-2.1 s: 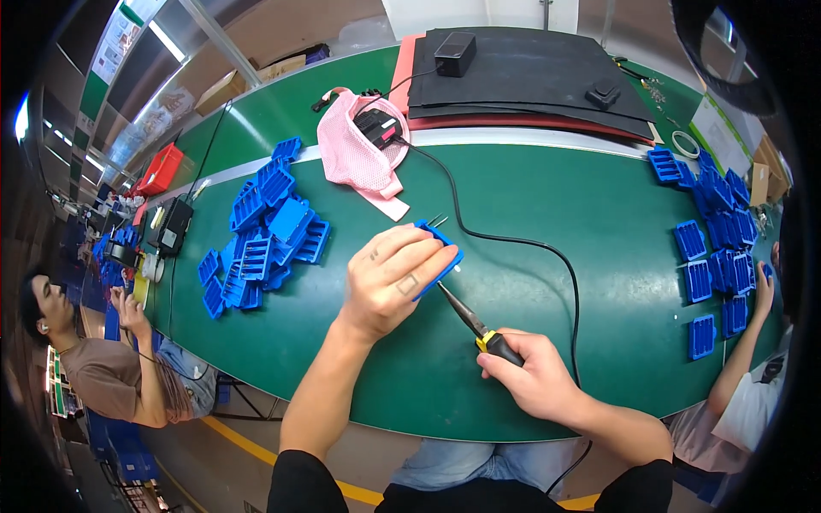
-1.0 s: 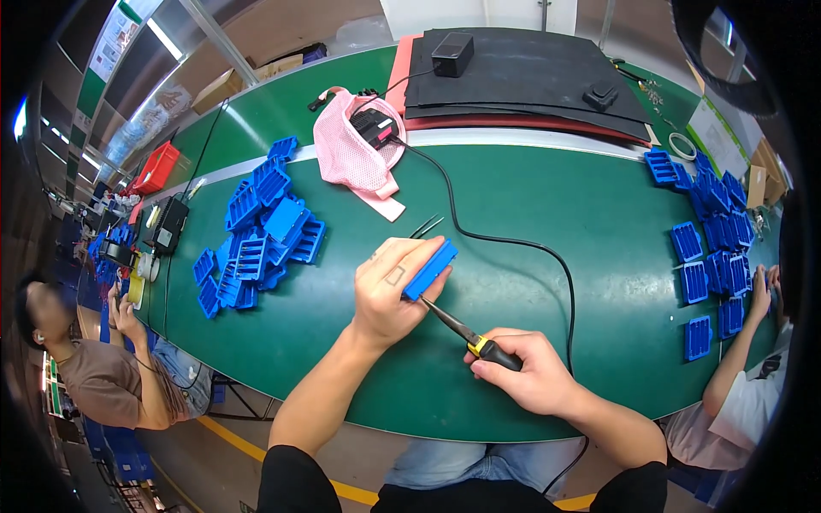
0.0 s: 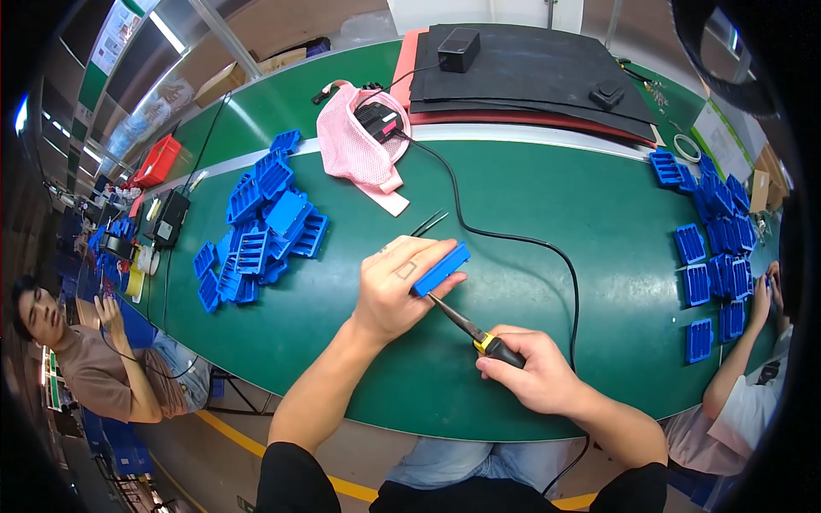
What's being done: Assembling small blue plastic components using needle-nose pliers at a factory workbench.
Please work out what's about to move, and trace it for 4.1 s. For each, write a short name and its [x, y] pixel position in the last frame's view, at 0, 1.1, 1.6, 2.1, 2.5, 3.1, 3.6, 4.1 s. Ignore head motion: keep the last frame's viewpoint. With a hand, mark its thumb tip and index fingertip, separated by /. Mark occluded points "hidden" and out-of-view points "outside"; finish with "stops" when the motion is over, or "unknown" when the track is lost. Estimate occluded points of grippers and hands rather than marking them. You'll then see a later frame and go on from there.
yellow and black needle-nose pliers: [482, 340] [494, 339] [502, 320] [492, 327] [493, 325] [492, 326] [488, 333] [481, 341]
blue plastic battery holder: [440, 269] [437, 262] [422, 249] [420, 257] [427, 262] [431, 265] [427, 245] [437, 269]
left hand: [461, 277]/[452, 245] [448, 278]/[463, 254] [417, 266]/[431, 234] [436, 266]/[429, 235] [441, 266]/[447, 230] [441, 274]/[456, 238] [423, 275]/[455, 256] [447, 274]/[455, 239]
right hand: [481, 365]/[487, 371] [495, 365]/[500, 360] [495, 346]/[491, 341] [487, 350]/[479, 345] [487, 349]/[480, 343] [487, 348]/[489, 354] [486, 358]/[489, 365] [478, 367]/[473, 357]

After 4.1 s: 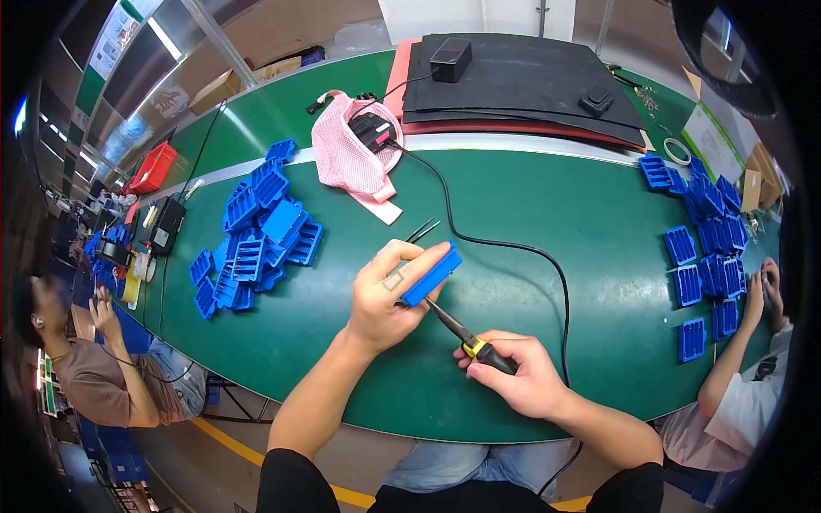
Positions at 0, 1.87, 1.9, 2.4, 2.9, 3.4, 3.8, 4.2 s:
yellow and black needle-nose pliers: [473, 345] [473, 349] [473, 350] [466, 361] [481, 335] [484, 333] [485, 336] [493, 351]
blue plastic battery holder: [430, 276] [422, 263] [420, 262] [407, 266] [402, 258] [413, 251] [417, 253] [325, 227]
left hand: [439, 280]/[447, 246] [441, 275]/[434, 247] [439, 273]/[433, 245] [429, 264]/[425, 248] [419, 266]/[421, 237] [420, 283]/[443, 265] [422, 286]/[447, 267] [346, 240]/[356, 221]
right hand: [472, 370]/[466, 361] [475, 377]/[474, 367] [476, 376]/[476, 365] [474, 380]/[477, 367] [480, 359]/[475, 349] [481, 354]/[478, 353] [481, 357]/[486, 365] [492, 371]/[500, 370]

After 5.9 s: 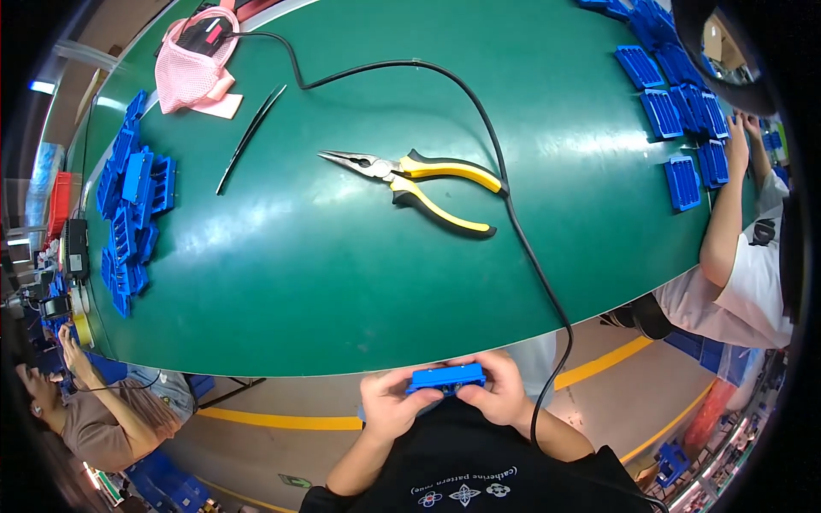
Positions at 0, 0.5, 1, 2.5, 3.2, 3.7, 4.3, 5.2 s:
blue plastic battery holder: [446, 378] [442, 376] [443, 378] [450, 386] [451, 391] [450, 399] [449, 393] [456, 404]
left hand: [442, 393]/[429, 365] [427, 387]/[414, 341] [428, 388]/[419, 348] [427, 396]/[446, 368] [432, 398]/[446, 375] [431, 404]/[444, 372] [427, 399]/[448, 373] [438, 402]/[451, 373]
right hand: [451, 391]/[447, 359] [452, 383]/[441, 352] [458, 396]/[436, 357] [461, 378]/[444, 372] [461, 383]/[446, 370] [456, 397]/[445, 374] [458, 387]/[441, 375] [466, 403]/[452, 388]

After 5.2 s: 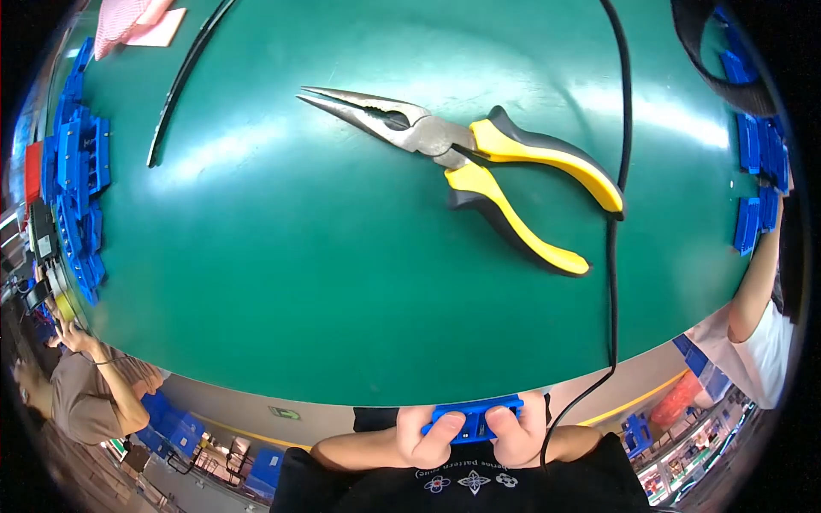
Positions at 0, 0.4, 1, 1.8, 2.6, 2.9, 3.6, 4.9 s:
blue plastic battery holder: [472, 419] [472, 406] [454, 391] [445, 377] [463, 388] [469, 388] [472, 393] [473, 411]
left hand: [454, 419]/[472, 387] [457, 410]/[471, 382] [464, 411]/[454, 382] [421, 401]/[396, 319] [433, 417]/[456, 348] [441, 408]/[468, 356] [452, 406]/[474, 362] [451, 416]/[474, 377]
right hand: [482, 416]/[467, 394] [482, 409]/[469, 390] [471, 457]/[471, 357] [434, 394]/[437, 347] [465, 399]/[451, 376] [480, 394]/[461, 383] [482, 396]/[463, 388] [484, 409]/[463, 398]

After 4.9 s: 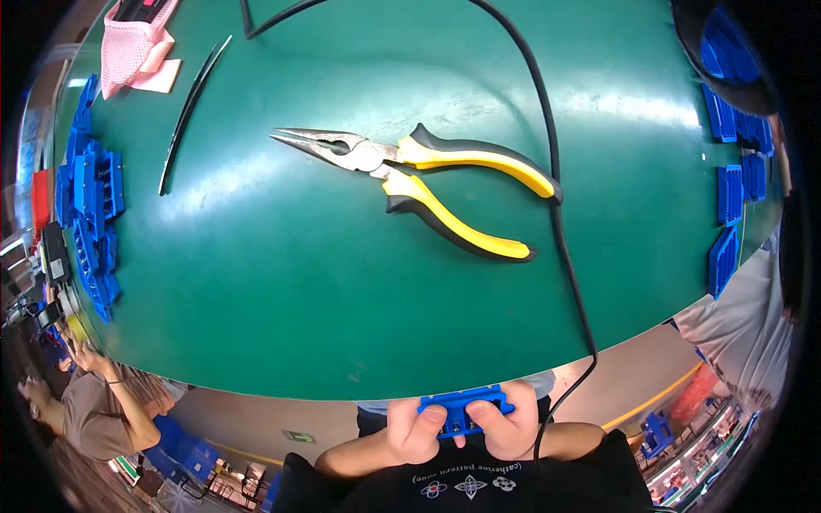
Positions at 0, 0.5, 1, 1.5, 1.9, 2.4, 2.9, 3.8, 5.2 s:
yellow and black needle-nose pliers: [400, 167] [400, 167] [400, 167] [400, 167] [400, 167] [400, 167] [400, 167] [400, 167] [289, 119]
blue plastic battery holder: [462, 410] [467, 423] [450, 395] [447, 390] [401, 408] [90, 317] [105, 304] [105, 304] hidden
left hand: [433, 411]/[458, 376] [434, 410]/[457, 380] [410, 424]/[432, 362] [433, 398]/[421, 373] [368, 415]/[358, 413] [99, 325]/[96, 321] [94, 318]/[90, 313] [201, 329]/[195, 317] [686, 268]/[737, 257]
right hand: [467, 404]/[448, 396] [469, 407]/[451, 397] [455, 403]/[436, 382] [448, 410]/[438, 384] [551, 371]/[532, 364] outside unknown

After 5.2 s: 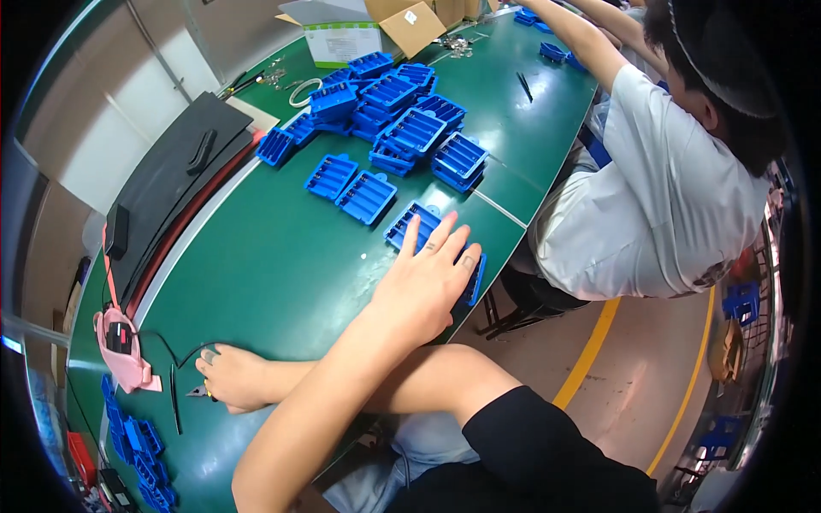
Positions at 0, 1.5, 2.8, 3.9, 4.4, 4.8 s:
yellow and black needle-nose pliers: [213, 391] [211, 374] [221, 423] [220, 420] [217, 412] [217, 409]
blue plastic battery holder: [472, 277] [183, 402] [172, 417] stops
left hand: [444, 310]/[476, 248] [195, 403]/[179, 394] [181, 407]/[155, 392] [187, 407]/[160, 389] [177, 408]/[152, 393] [184, 410]/[158, 393]
right hand: [232, 400]/[226, 380] [231, 382]/[230, 379] [246, 433]/[244, 427] [245, 431]/[254, 429] [241, 420]/[243, 418] [241, 420]/[244, 415]

